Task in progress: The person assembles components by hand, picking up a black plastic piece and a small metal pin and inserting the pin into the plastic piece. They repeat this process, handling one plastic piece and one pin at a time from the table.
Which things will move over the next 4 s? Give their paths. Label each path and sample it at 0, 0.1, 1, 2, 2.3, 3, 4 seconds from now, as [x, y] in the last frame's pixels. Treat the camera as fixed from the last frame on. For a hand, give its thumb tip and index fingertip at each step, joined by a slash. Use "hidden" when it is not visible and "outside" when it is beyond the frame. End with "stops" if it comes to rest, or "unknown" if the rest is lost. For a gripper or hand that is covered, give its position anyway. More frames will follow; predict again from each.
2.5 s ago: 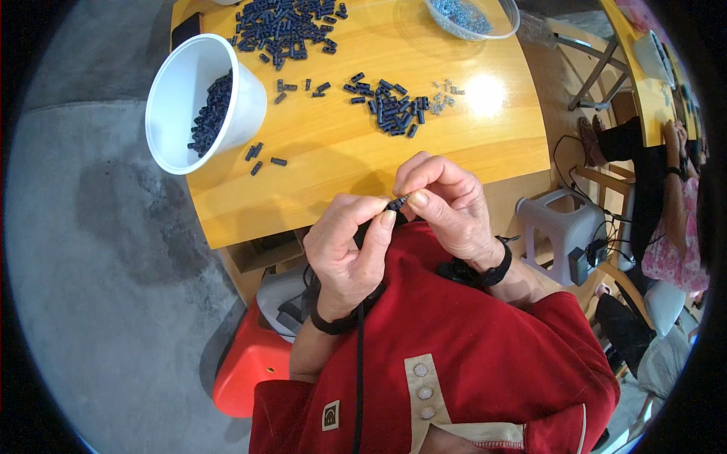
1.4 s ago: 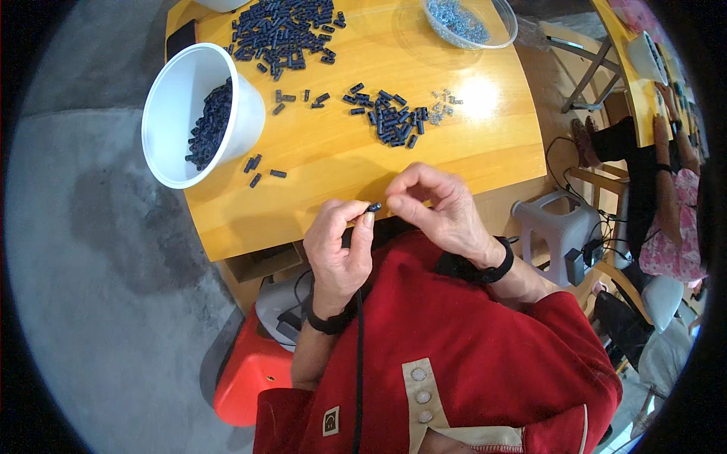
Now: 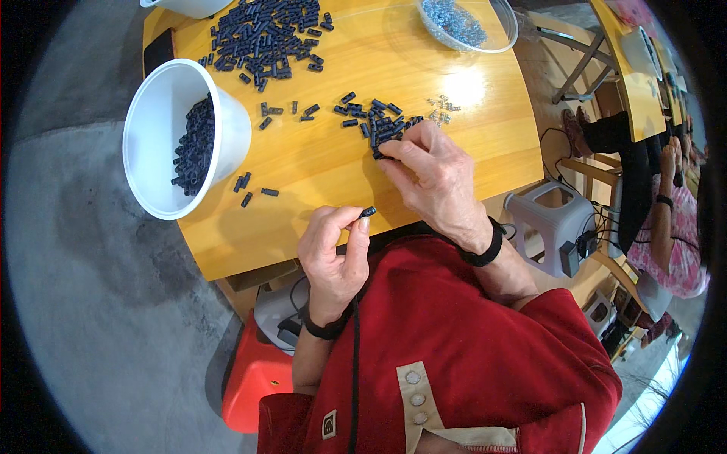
black plastic sleeve: [366, 213] [366, 212] [365, 215] [386, 230] [393, 235] [396, 235] [408, 245]
small metal pin: [372, 210] [372, 209] [370, 212] [391, 228] [399, 232] [402, 232] hidden
black plastic insert: hidden hidden [378, 150] [419, 206] [420, 219] [416, 229] [417, 242]
right hand: [390, 164]/[391, 153] [394, 162]/[395, 151] [390, 157]/[391, 152] [433, 193]/[414, 194] [433, 204]/[418, 199] [431, 227]/[425, 220] [434, 211]/[407, 224]

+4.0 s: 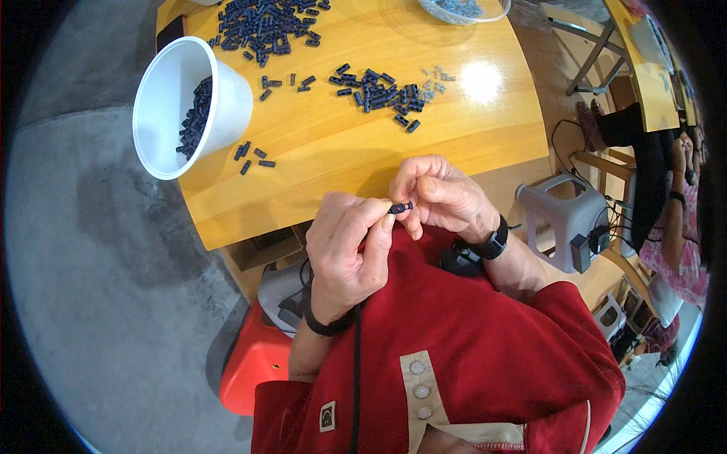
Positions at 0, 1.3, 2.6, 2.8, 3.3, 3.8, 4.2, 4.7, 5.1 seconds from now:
black plastic sleeve: [260, 152] [260, 152] [260, 152] [260, 152] [292, 150] [330, 149] [357, 174] [375, 189] [368, 184]
left hand: [386, 213]/[389, 205] [384, 219]/[383, 204] [294, 175]/[256, 153] [285, 164]/[254, 143] [273, 170]/[253, 147] [272, 173]/[251, 154] [344, 186]/[345, 166] [370, 198]/[367, 189] [362, 195]/[361, 184]
right hand: [425, 175]/[398, 189] [398, 216]/[388, 206] [335, 186]/[338, 178] [294, 160]/[289, 149] [281, 158]/[277, 152] [339, 152]/[335, 148] [369, 173]/[363, 169] [383, 191]/[381, 187] [452, 121]/[453, 115]

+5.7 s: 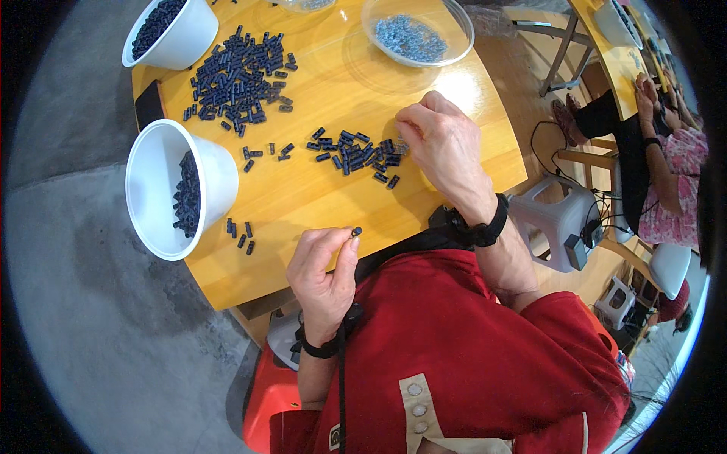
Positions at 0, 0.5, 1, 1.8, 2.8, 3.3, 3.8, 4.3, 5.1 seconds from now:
black plastic sleeve: [356, 232] [356, 241] [368, 261] [370, 252] [353, 260] [357, 259] [366, 258] [363, 259] [366, 251]
left hand: [350, 240]/[348, 232] [349, 248]/[346, 238] [362, 267]/[356, 261] [362, 261]/[360, 254] [357, 263]/[348, 258] [359, 263]/[354, 258] [364, 262]/[361, 261] [363, 257]/[359, 255] [358, 259]/[356, 249]
right hand: [404, 124]/[407, 122] [394, 188]/[385, 183] [399, 240]/[391, 241] [379, 254]/[376, 248] [386, 243]/[373, 239] [386, 245]/[374, 243] [386, 252]/[376, 248] [374, 263]/[373, 257] [389, 238]/[377, 238]

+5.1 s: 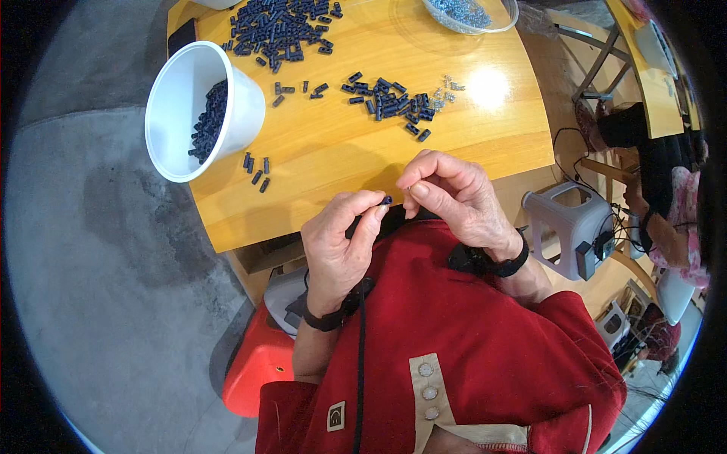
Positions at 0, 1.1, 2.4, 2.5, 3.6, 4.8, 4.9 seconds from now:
black plastic sleeve: [386, 201] [393, 204] [390, 214] [387, 212] [374, 186] [384, 211] [387, 211]
small metal pin: [409, 188] [403, 200] hidden hidden [378, 184] [388, 209] [391, 209]
left hand: [377, 208]/[377, 196] [383, 212]/[381, 201] [381, 221]/[383, 212] [378, 217]/[380, 208] [370, 193]/[365, 184] [375, 217]/[372, 206] [376, 216]/[373, 205]
right hand: [414, 186]/[402, 185] [411, 199]/[408, 193] [403, 219]/[399, 209] [402, 218]/[398, 208] [418, 123]/[413, 116] [417, 197]/[408, 197] [416, 198]/[408, 200]

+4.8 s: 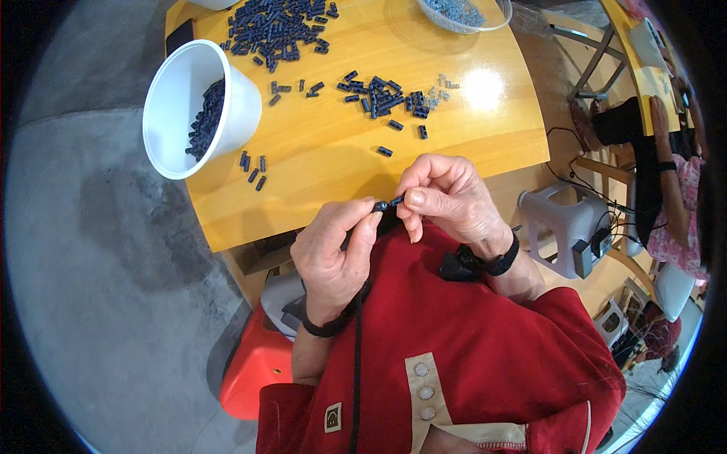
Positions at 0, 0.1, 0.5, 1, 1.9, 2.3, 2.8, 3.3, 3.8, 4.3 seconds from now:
left hand: [371, 213]/[368, 202] [372, 212]/[369, 201] [378, 214]/[377, 201] [379, 213]/[379, 197] [377, 212]/[377, 196] [383, 211]/[382, 198] [383, 221]/[381, 208] [381, 215]/[378, 202] [274, 184]/[263, 180] [258, 171]/[249, 163]
right hand: [413, 193]/[404, 193] [412, 193]/[404, 196] [416, 194]/[413, 200] [416, 192]/[413, 198] [410, 192]/[410, 199] [410, 182]/[396, 191] [403, 212]/[379, 216] [380, 212]/[379, 215] [398, 185]/[414, 181] [396, 160]/[397, 148]

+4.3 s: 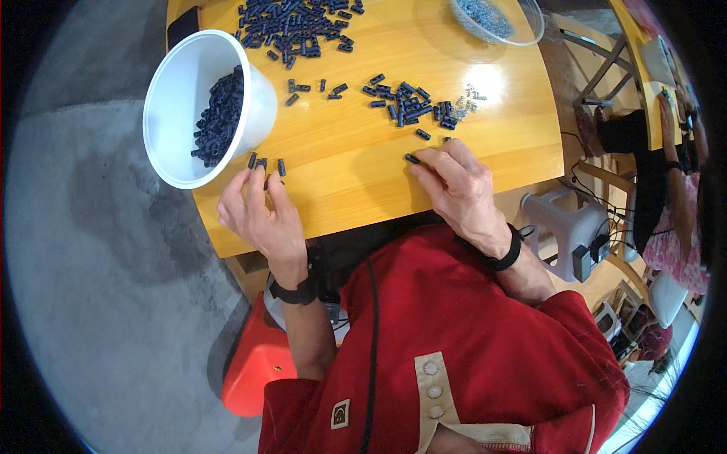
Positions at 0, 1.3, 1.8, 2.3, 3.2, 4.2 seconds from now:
black plastic sleeve: [411, 159] [426, 210] [408, 197] [405, 201] [421, 217] [443, 245]
small metal pin: hidden hidden hidden [475, 125] [474, 183] [442, 238]
left hand: [271, 175]/[261, 167] [408, 218]/[408, 206] [394, 205]/[390, 198] [391, 210]/[389, 203] [403, 221]/[402, 212] [422, 241]/[426, 237]
right hand: [418, 169]/[420, 158] [427, 219]/[430, 213] [478, 121]/[477, 111] [480, 134]/[487, 128] [482, 182]/[475, 174] [449, 235]/[447, 230]

